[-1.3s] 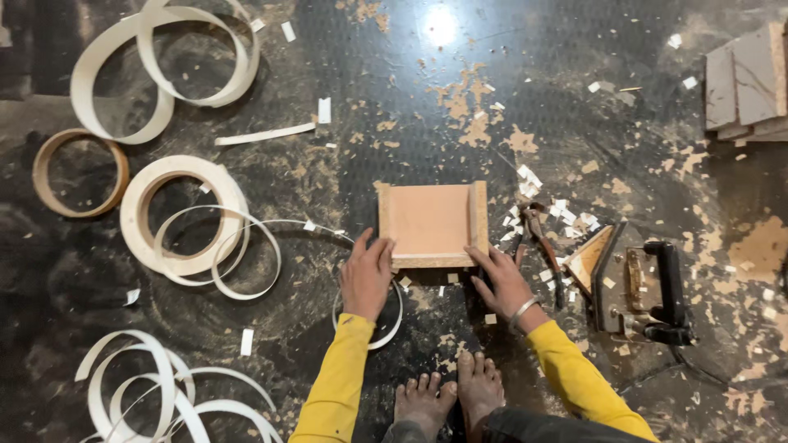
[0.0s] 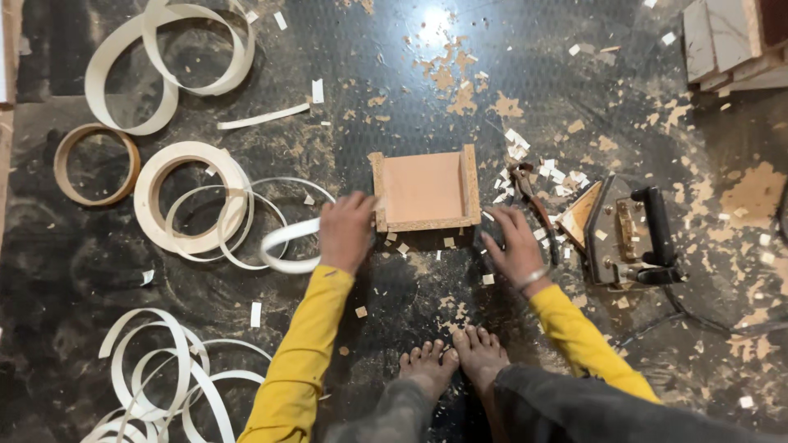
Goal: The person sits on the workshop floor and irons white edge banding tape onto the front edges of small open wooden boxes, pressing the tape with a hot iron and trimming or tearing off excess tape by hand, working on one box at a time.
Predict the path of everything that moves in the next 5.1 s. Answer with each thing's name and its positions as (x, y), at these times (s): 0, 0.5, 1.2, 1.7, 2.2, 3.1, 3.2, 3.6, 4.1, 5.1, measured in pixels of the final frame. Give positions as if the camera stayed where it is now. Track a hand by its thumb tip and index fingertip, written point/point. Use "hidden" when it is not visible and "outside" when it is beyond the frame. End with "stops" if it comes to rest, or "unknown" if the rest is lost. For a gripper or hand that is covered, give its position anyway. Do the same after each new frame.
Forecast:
small open wooden box: (425, 190) (425, 190) (413, 178) (421, 136) stops
long curled white edge banding strip: (293, 231) (270, 223) (292, 165) (333, 234) (341, 241) (344, 208) (343, 209) (346, 211) (342, 219) (337, 216)
left hand: (370, 216)/(373, 200) (298, 180)/(260, 180) (343, 186)/(338, 174) (427, 237)/(422, 218) (443, 231)/(454, 212) (453, 206)/(453, 193) (460, 206)/(459, 192) (466, 206)/(465, 195) (451, 207)/(449, 194) (444, 201)/(444, 189)
right hand: (483, 237)/(492, 207) (520, 173)/(521, 150) (471, 185)/(479, 150) (466, 250)/(475, 214) (459, 232)/(468, 213) (478, 211)/(478, 192) (481, 210)/(481, 192) (480, 209)/(481, 192) (483, 201)/(484, 191) (471, 199)/(470, 185)

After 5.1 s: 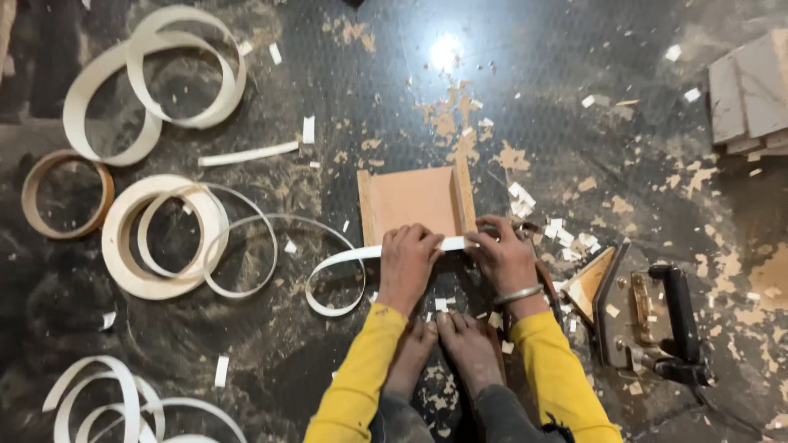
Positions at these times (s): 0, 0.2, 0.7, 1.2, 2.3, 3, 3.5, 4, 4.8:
clothes iron with black handle: (653, 317) (653, 317) (653, 317) (653, 317) (653, 317) (561, 287) (555, 276) (542, 277) (521, 274)
left hand: (442, 252)/(441, 239) (438, 253)/(436, 240) (432, 253)/(430, 241) (426, 254)/(426, 246) (441, 254)/(440, 241) (452, 250)/(450, 237) (455, 249)/(451, 237) (454, 250)/(453, 236) (430, 255)/(426, 242)
right hand: (471, 250)/(471, 235) (473, 250)/(473, 236) (478, 247)/(477, 233) (466, 253)/(469, 236) (456, 350)/(444, 328) (547, 269)/(566, 256) (533, 255)/(560, 251) (522, 258)/(545, 248) (500, 258)/(521, 247)

